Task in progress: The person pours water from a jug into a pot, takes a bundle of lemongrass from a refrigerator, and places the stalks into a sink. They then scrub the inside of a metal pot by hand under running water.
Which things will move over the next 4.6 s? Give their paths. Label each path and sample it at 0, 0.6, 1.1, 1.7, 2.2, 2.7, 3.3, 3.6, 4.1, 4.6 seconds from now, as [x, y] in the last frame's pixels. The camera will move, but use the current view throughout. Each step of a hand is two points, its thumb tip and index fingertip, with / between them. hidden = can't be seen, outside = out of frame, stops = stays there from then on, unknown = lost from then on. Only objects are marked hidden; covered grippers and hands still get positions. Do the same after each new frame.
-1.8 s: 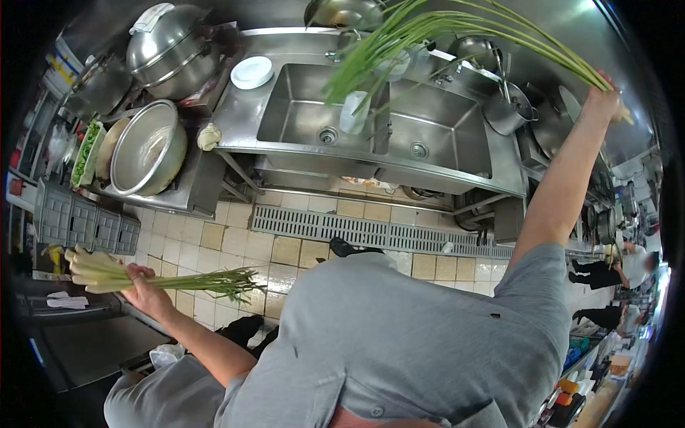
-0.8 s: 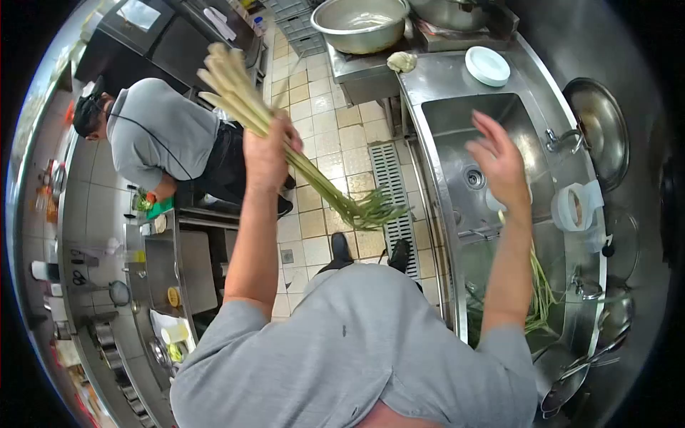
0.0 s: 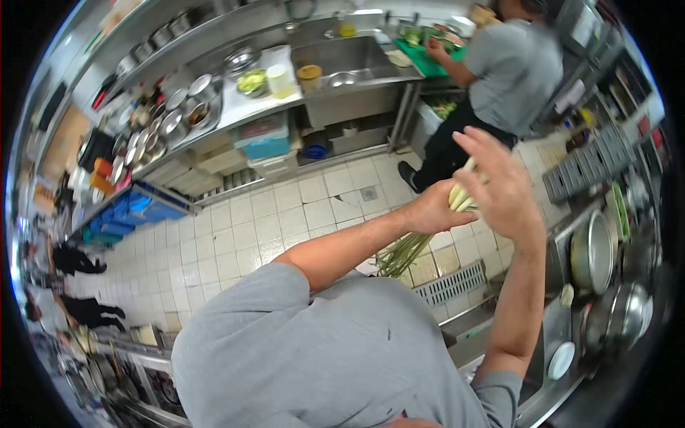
large lemongrass bundle: [433, 219] [244, 147] [281, 97] [345, 68] [385, 95] [440, 141] [532, 152] [541, 147] [575, 137] [505, 96]
left hand: [476, 215]/[476, 191] [280, 131]/[282, 114] [296, 98]/[295, 85] [291, 108]/[293, 96] [339, 115]/[339, 111] [433, 91]/[445, 93] [553, 130]/[548, 125] [560, 134]/[558, 132] [588, 139]/[583, 129] [516, 96]/[513, 93]
right hand: [462, 172]/[465, 136] [243, 109]/[239, 96] [300, 79]/[302, 77] [412, 43]/[414, 40] [491, 152]/[493, 147] [460, 216]/[462, 212] [521, 213]/[524, 209] [531, 197]/[532, 193] [560, 147]/[566, 141] [517, 106]/[513, 98]

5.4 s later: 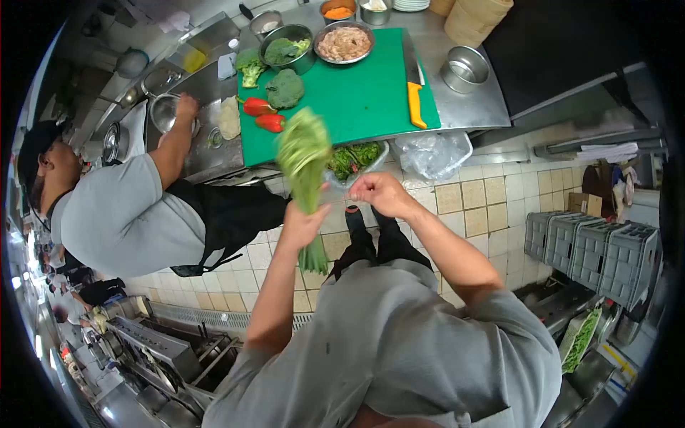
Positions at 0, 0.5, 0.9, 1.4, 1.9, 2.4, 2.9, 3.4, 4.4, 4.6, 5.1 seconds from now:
large lemongrass bundle: [306, 187] [533, 193] [605, 250] [602, 277] [600, 296] [589, 334] [552, 369] [566, 331] [627, 252] [621, 205] [599, 161]
orange rubber band: [348, 197] [536, 222] [598, 271] [603, 319] [588, 307] [563, 351] [560, 363] [556, 374] [626, 253] [618, 205] [596, 161]
refrigerator door: [578, 137] [578, 137] [578, 137] [578, 137] [578, 137] [578, 137] [578, 137] [578, 137] [578, 137] [578, 137] [620, 134]
left hand: [328, 202]/[328, 195] [539, 218]/[537, 217] [598, 268]/[594, 263] [597, 277]/[601, 275] [593, 298]/[593, 302] [589, 341]/[582, 343] [550, 366]/[551, 365] [561, 337]/[562, 337] [617, 273]/[618, 267] [610, 216]/[609, 210] [592, 164]/[590, 158]
right hand: [358, 192]/[355, 192] [542, 223]/[535, 220] [606, 273]/[602, 276] [617, 350]/[626, 326] [575, 321]/[575, 321] [542, 360]/[536, 360] [535, 422]/[533, 422] [552, 380]/[561, 390] [594, 259]/[602, 261] [607, 237]/[607, 232] unknown

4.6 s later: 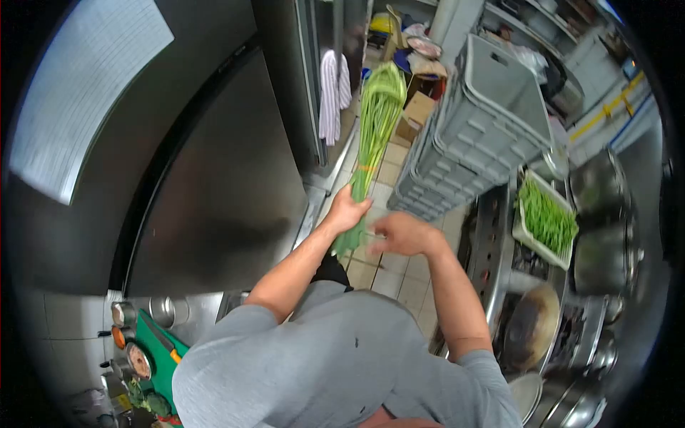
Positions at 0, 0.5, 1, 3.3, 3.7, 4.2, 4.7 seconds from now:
large lemongrass bundle: [369, 158] [318, 147] [329, 155] hidden hidden hidden hidden
orange rubber band: [365, 168] [314, 155] [329, 160] hidden hidden hidden hidden
refrigerator door: [332, 75] [329, 59] [409, 59] [440, 64] [370, 55] [321, 61] [321, 61]
left hand: [370, 197]/[364, 192] [309, 174]/[305, 167] [336, 159]/[332, 161] [348, 119]/[348, 124] [383, 143]/[380, 132] [343, 122]/[343, 117] [406, 318]/[407, 317]
right hand: [378, 249]/[379, 234] outside/[329, 6] outside outside outside [409, 302]/[419, 302] [325, 411]/[311, 408]

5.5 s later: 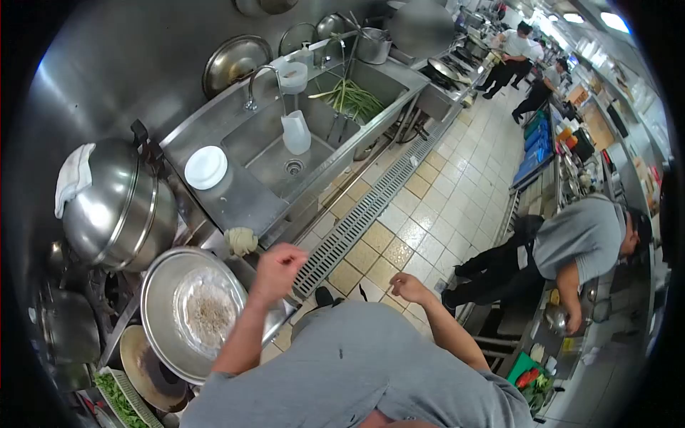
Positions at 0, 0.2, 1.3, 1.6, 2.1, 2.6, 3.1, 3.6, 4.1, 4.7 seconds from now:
translucent plastic jug: [295, 133] [295, 133] [286, 125] [275, 102] [193, 96] [156, 115] [162, 113] [203, 101] [423, 88] [531, 103]
domed steel steamer lid: [107, 201] [107, 201] [92, 205] [85, 205] [83, 210] [80, 212] [78, 205] [82, 199] hidden hidden
left hand: [298, 256]/[301, 257] [214, 172]/[214, 174] [135, 121]/[129, 117] [109, 108]/[102, 107] [87, 114]/[81, 117] [84, 116]/[80, 118] [95, 109]/[87, 115] [137, 108]/[128, 101] [194, 88]/[187, 78] [399, 111]/[396, 109]
right hand: [394, 282]/[391, 281] [397, 243]/[393, 252] [285, 111]/[286, 112] [275, 85]/[278, 87] [191, 73]/[193, 75] [127, 128]/[132, 117] [132, 134]/[130, 120] [182, 91]/[192, 89] [425, 79]/[427, 89] [544, 90]/[539, 96]

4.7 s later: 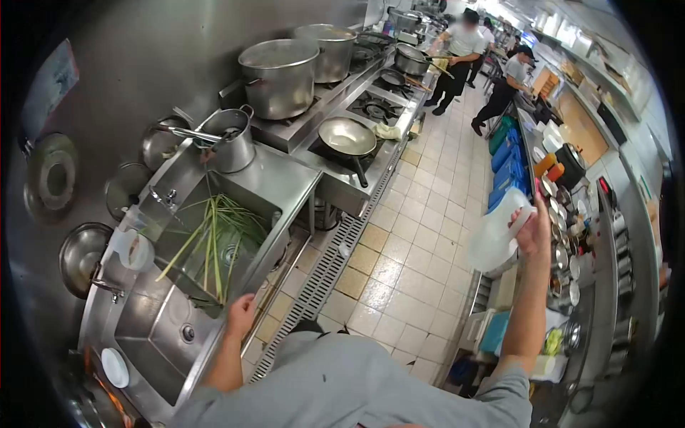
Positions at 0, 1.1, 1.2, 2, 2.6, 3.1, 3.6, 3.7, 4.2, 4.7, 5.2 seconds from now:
translucent plastic jug: [500, 231] [498, 91] [493, 83] [463, 58] hidden hidden hidden hidden hidden hidden hidden
left hand: [244, 304]/[243, 297] [403, 238]/[402, 244] [411, 218]/[410, 224] [446, 166]/[444, 172] [477, 152]/[475, 160] [478, 163]/[475, 171] [485, 186]/[481, 193] [486, 184]/[481, 190] [482, 202]/[481, 204] [484, 235]/[484, 238] [361, 341]/[355, 341]
right hand: [534, 197]/[520, 212] [509, 76]/[507, 79] [503, 68]/[500, 72] [468, 48]/[467, 50] [456, 43]/[456, 46] [455, 27]/[452, 30] [465, 116]/[460, 118] [465, 130]/[461, 132] [440, 147]/[436, 147] [436, 217]/[430, 219] [356, 249]/[359, 250]

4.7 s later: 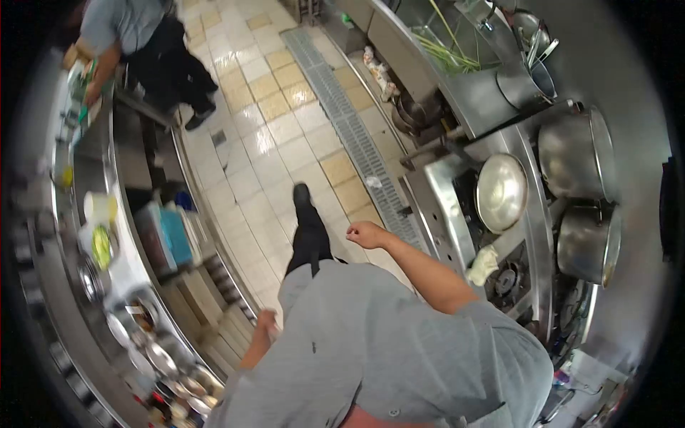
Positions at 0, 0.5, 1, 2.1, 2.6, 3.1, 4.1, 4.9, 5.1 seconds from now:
left hand: [276, 311]/[274, 310] [297, 36]/[299, 40] outside outside outside outside outside outside outside
right hand: [349, 235]/[351, 231] [376, 133]/[371, 143] [402, 108]/[394, 113] [410, 116]/[405, 117] [412, 119]/[408, 119] [402, 123]/[397, 122] outside outside outside

